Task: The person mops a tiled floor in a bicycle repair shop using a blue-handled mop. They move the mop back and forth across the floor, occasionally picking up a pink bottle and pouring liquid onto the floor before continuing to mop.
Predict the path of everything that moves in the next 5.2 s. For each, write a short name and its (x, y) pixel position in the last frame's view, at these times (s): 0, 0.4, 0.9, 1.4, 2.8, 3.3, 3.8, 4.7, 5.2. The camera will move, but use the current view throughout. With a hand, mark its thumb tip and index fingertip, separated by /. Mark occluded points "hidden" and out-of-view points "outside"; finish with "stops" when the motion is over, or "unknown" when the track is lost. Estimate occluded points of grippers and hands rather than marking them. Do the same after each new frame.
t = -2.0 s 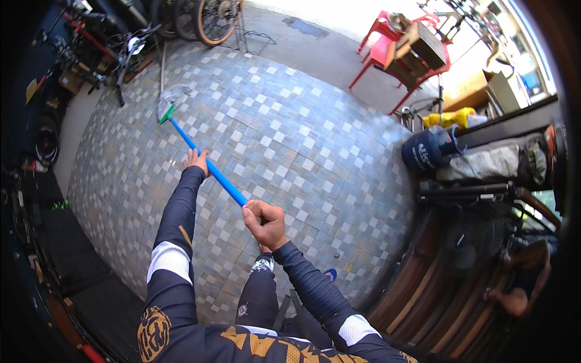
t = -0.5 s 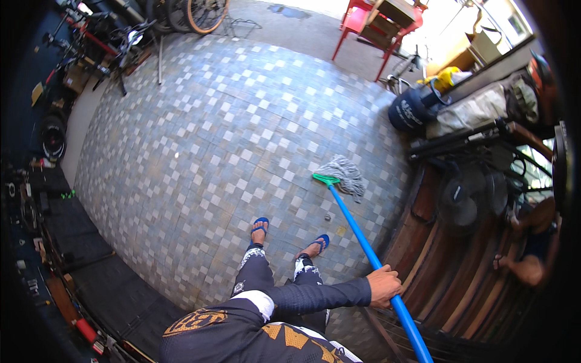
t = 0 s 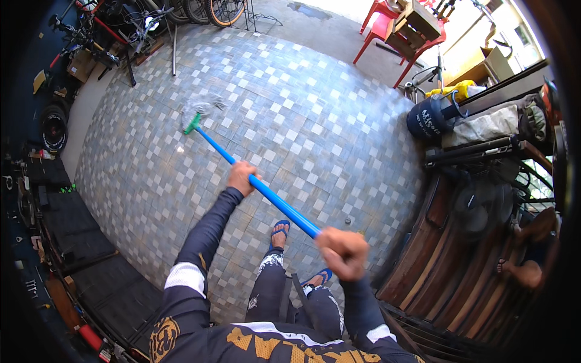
blue-handled string mop: (226, 156) (252, 182) (410, 311) (407, 316) (282, 287) (375, 318) (225, 314) (223, 302) (336, 334)
left hand: (258, 178)/(252, 178) (270, 204)/(269, 197) (405, 341)/(406, 337) (399, 349)/(401, 345) (310, 283)/(307, 279) (379, 351)/(380, 349) (282, 324)/(277, 322) (266, 305)/(265, 301) outside/(364, 362)
right hand: (325, 250)/(342, 257) (337, 278)/(349, 285) unknown

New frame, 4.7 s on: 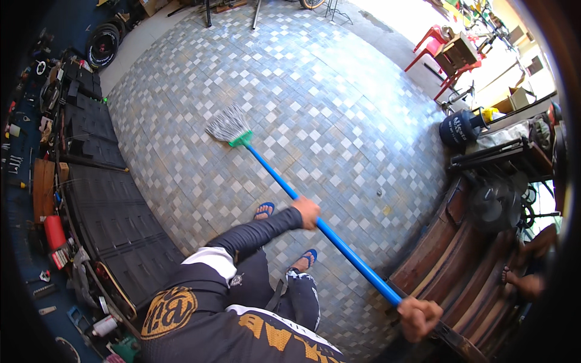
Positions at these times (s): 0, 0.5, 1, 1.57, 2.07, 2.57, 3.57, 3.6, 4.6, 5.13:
blue-handled string mop: (283, 184) (375, 277) (253, 208) (160, 136) (268, 263) (269, 268) (189, 259) (197, 269) (117, 197) (154, 301)
left hand: (310, 224)/(309, 220) (398, 324)/(398, 320) (307, 251)/(304, 249) (187, 161)/(188, 149) (325, 302)/(322, 296) (308, 323)/(308, 318) (244, 276)/(242, 273) (256, 289)/(253, 287) (153, 199)/(149, 198) (210, 277)/(209, 284)

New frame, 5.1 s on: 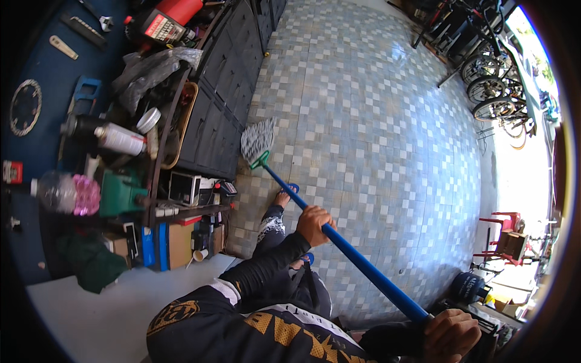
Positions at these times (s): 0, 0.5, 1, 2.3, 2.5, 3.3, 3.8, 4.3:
blue-handled string mop: (298, 201) (313, 284) (346, 281) (378, 290) (385, 291) (382, 257) (396, 301) (395, 335)
clear plastic bottle of pink liquid: (68, 193) (68, 193) (68, 193) (205, 128) (228, 138) (227, 167) (251, 168) (89, 181)
left hand: (333, 223)/(324, 227) (353, 321)/(349, 313) (367, 315)/(368, 307) (218, 135)/(201, 115) (238, 141)/(220, 131) (236, 167)/(219, 161) (260, 176)/(238, 160) (113, 184)/(79, 174)

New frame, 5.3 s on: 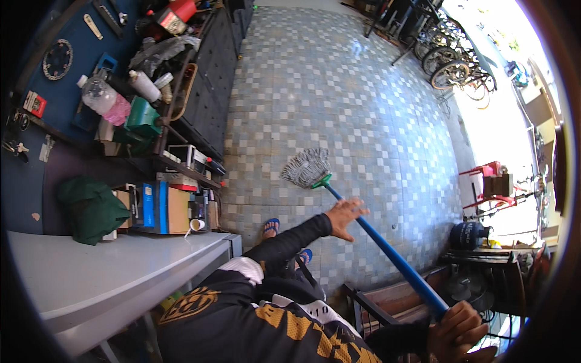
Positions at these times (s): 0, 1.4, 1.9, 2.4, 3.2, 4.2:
blue-handled string mop: (361, 221) (265, 66) (266, 44) (285, 83) (296, 105) (325, 182)
left hand: (350, 237)/(362, 210) (268, 87)/(268, 82) (275, 69)/(278, 62) (296, 118)/(295, 113) (306, 138)/(305, 136) (345, 233)/(345, 230)
right hand: (461, 352)/(460, 340) (299, 89)/(301, 91) (282, 57)/(284, 63) (380, 122)/(382, 131) (392, 153)/(388, 162) (447, 267)/(438, 276)

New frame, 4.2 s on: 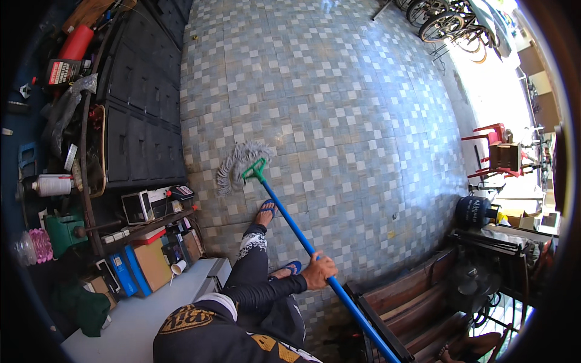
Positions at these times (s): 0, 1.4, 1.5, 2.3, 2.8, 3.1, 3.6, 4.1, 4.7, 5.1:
blue-handled string mop: (297, 232) (324, 293) (305, 270) (255, 269) outside (270, 351) (257, 334) outside (329, 350) (298, 332)
left hand: (331, 277)/(332, 273) (357, 321)/(350, 319) (342, 296)/(336, 295) (282, 251)/(276, 251) (350, 353)/(343, 353) (299, 316)/(292, 319) (287, 292)/(281, 295) (322, 338)/(317, 338) (365, 334)/(360, 332) (339, 317)/(333, 316)

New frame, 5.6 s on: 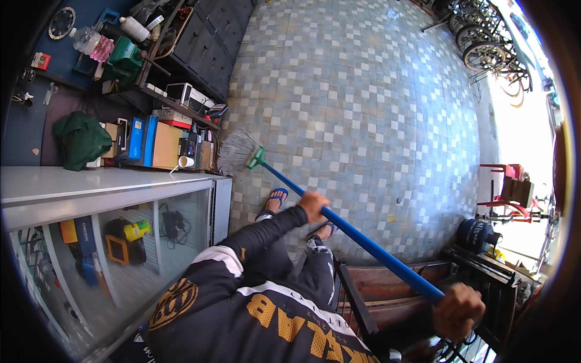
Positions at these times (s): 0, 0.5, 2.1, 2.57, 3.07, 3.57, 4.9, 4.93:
blue-handled string mop: (298, 190) (329, 194) (281, 126) (324, 288) (343, 296) (413, 261) (422, 315) (420, 319)
clear plastic bottle of pink liquid: (92, 44) (92, 44) (92, 44) (92, 44) (92, 44) (92, 44) (415, 185) (414, 196)
left hand: (328, 212)/(322, 210) (359, 229)/(354, 226) (283, 150)/(282, 146) (297, 295)/(301, 292) (307, 311)/(312, 309) (338, 154)/(343, 143) (386, 175)/(411, 160) (387, 186)/(411, 173)

